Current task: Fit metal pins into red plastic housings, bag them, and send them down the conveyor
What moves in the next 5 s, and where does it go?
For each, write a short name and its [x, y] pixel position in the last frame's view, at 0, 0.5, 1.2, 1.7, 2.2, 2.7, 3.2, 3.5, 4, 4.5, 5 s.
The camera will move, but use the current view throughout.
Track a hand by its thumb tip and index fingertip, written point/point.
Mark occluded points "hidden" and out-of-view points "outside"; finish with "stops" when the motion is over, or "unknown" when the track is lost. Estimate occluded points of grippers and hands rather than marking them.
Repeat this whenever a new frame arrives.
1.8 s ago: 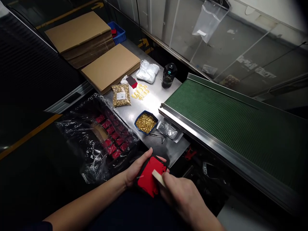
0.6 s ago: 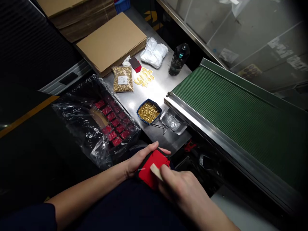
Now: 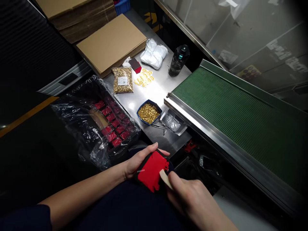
red and black plastic housing: [153, 171] [153, 170] [151, 170] [151, 169] [149, 168] [147, 167] [146, 157] [146, 150] [148, 152] [140, 152] [145, 155]
beige half-round sponge pad: [166, 179] [163, 176] [163, 169] [160, 170] [192, 155] [166, 142] stops
small metal clippers: [164, 132] [164, 132] [164, 132] [164, 132] [164, 132] [164, 132] [164, 132] [164, 132] [164, 132] [165, 142] [166, 158]
left hand: [157, 142]/[169, 155] [157, 142]/[168, 153] [155, 141]/[167, 153] [154, 142]/[166, 152] [148, 141]/[165, 150] [146, 141]/[163, 148] unknown
right hand: [166, 187]/[164, 190] [165, 184]/[164, 185] [162, 183]/[162, 184] [163, 186]/[166, 188] [190, 150]/[188, 152] [166, 139]/[169, 139] [179, 152]/[179, 146] [151, 168]/[148, 145] [162, 138]/[153, 151] [162, 131]/[165, 130] [166, 159]/[165, 155]

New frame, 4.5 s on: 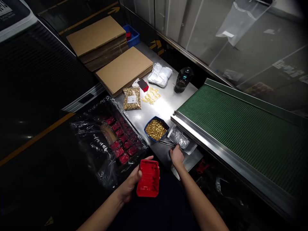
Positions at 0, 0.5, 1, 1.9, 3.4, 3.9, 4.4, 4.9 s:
red and black plastic housing: [148, 178] [153, 185] [165, 186] [165, 206] outside outside outside outside
small metal clippers: [174, 162] [176, 185] [189, 200] [199, 226] [180, 209] [175, 202] [175, 202] [179, 203]
left hand: [142, 171]/[152, 157] [150, 176]/[163, 163] [158, 184]/[171, 162] [161, 207]/[174, 174] outside/[179, 192] outside/[180, 194] outside/[183, 196] outside/[181, 197]
right hand: [170, 150]/[173, 148] [176, 187]/[175, 180] [192, 205]/[187, 203] outside/[195, 221] outside/[184, 208] [185, 229]/[178, 201] outside/[184, 205] [191, 230]/[184, 204]

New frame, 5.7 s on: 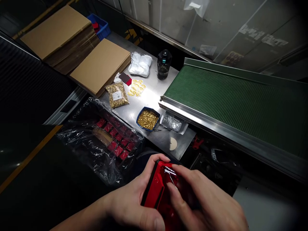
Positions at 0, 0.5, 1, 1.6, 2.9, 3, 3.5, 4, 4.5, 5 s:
small metal clippers: [170, 173] [171, 173] [172, 175] [171, 175] [170, 173] [171, 172] [168, 171] [165, 171] [166, 169] [162, 168]
left hand: outside/[169, 164] outside/[169, 166] outside/[170, 166] outside/[172, 168] [164, 223]/[171, 165] [163, 221]/[171, 165] [161, 215]/[172, 166] [158, 211]/[172, 167] [156, 206]/[170, 166] [157, 207]/[170, 165]
right hand: [176, 188]/[172, 170] [179, 189]/[174, 172] [179, 189]/[176, 174] [180, 191]/[175, 174] [182, 187]/[174, 174] [182, 188]/[174, 174] [181, 190]/[174, 172] [188, 193]/[174, 170] [179, 183]/[170, 168] [181, 188]/[167, 169]

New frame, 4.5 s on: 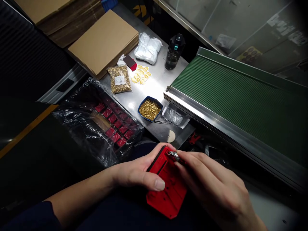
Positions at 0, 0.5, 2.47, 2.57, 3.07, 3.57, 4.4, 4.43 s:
red and black plastic housing: [166, 182] [166, 181] [172, 165] [169, 156] [157, 148] [155, 149] [157, 148] [157, 147]
small metal clippers: [173, 156] [171, 155] hidden [206, 153] [166, 135] [163, 129] [166, 127] [166, 127]
left hand: [164, 189]/[176, 154] [167, 190]/[176, 154] [169, 212]/[172, 136] [171, 196]/[170, 131] [165, 169]/[162, 131] [163, 162]/[156, 134] [157, 159]/[154, 128] [157, 159]/[154, 128]

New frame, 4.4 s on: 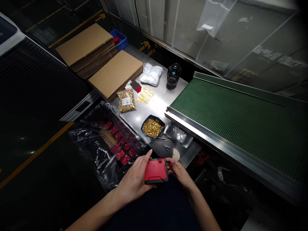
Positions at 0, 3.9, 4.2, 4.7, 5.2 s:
red and black plastic housing: [156, 171] [166, 154] [169, 155] [162, 154] [162, 153]
left hand: [156, 186]/[152, 151] [165, 151]/[166, 153] [166, 154]/[166, 154] [159, 153]/[159, 151] [161, 152]/[160, 150]
right hand: [172, 159]/[161, 162] [205, 155]/[202, 153] unknown

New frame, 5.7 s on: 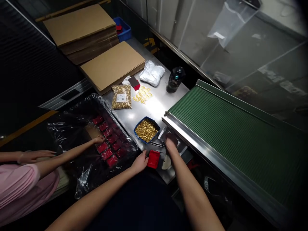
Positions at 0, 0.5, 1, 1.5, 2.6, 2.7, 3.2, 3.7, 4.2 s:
red and black plastic housing: [154, 160] [151, 162] [151, 162] [151, 162] [156, 176] [155, 175] [158, 173] [156, 165] [157, 181]
small clear plastic bag: [169, 136] [165, 155] [165, 167] [151, 161] [155, 167] [155, 167] [159, 165] [157, 161] [158, 177]
left hand: [150, 156]/[149, 153] [168, 146]/[168, 143] [169, 152]/[166, 152] [146, 158]/[141, 158] [155, 160]/[151, 162] [154, 161]/[151, 163] [159, 169]/[157, 172] [163, 179]/[161, 181] [154, 195]/[167, 169]
right hand: [165, 133]/[166, 133] [168, 140]/[169, 143] [166, 159]/[170, 159] [160, 160]/[162, 155] [157, 187]/[154, 189] [156, 186]/[154, 187] [154, 182]/[152, 181] [157, 173]/[155, 171] [167, 175]/[158, 176]

